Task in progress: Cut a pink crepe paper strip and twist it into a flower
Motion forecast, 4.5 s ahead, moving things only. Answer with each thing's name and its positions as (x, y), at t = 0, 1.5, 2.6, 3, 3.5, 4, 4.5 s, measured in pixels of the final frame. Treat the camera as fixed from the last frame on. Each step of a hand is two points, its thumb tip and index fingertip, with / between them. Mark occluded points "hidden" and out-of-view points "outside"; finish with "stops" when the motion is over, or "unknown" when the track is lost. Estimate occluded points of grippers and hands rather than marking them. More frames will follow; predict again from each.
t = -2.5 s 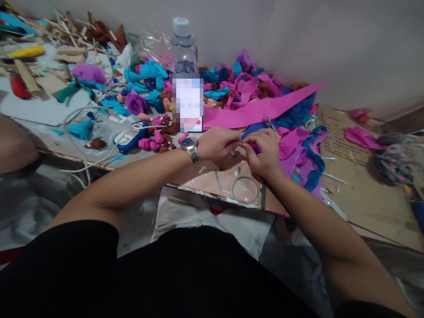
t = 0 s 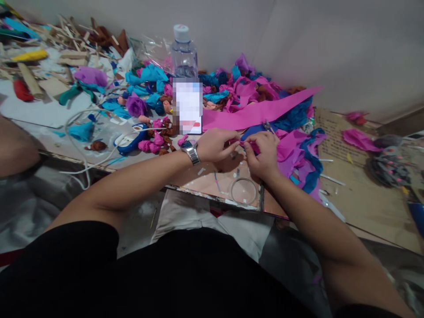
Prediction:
left hand: (240, 144)/(239, 143) (243, 146)/(235, 154) (242, 143)/(236, 152) (244, 144)/(234, 152) (242, 145)/(237, 150) (243, 147)/(238, 147) (242, 146)/(239, 147)

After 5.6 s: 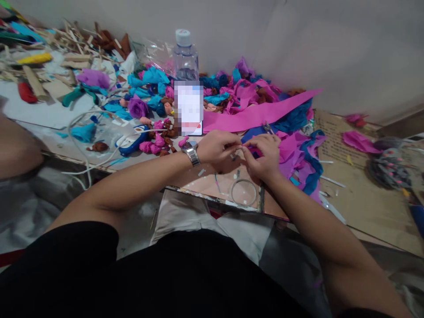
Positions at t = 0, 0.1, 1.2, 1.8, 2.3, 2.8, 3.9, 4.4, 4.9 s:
left hand: (242, 148)/(240, 150) (241, 148)/(240, 150) (242, 148)/(240, 149) (243, 143)/(237, 153) (245, 142)/(233, 156) (242, 143)/(230, 155) (247, 145)/(234, 155) (244, 147)/(234, 153) (244, 144)/(238, 149)

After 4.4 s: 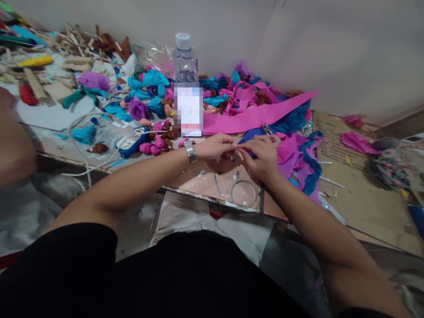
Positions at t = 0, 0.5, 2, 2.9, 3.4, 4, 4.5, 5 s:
small twisted pink crepe paper piece: (239, 151) (244, 149) (245, 152) (248, 151) (247, 150) (243, 152) (245, 151) (248, 150)

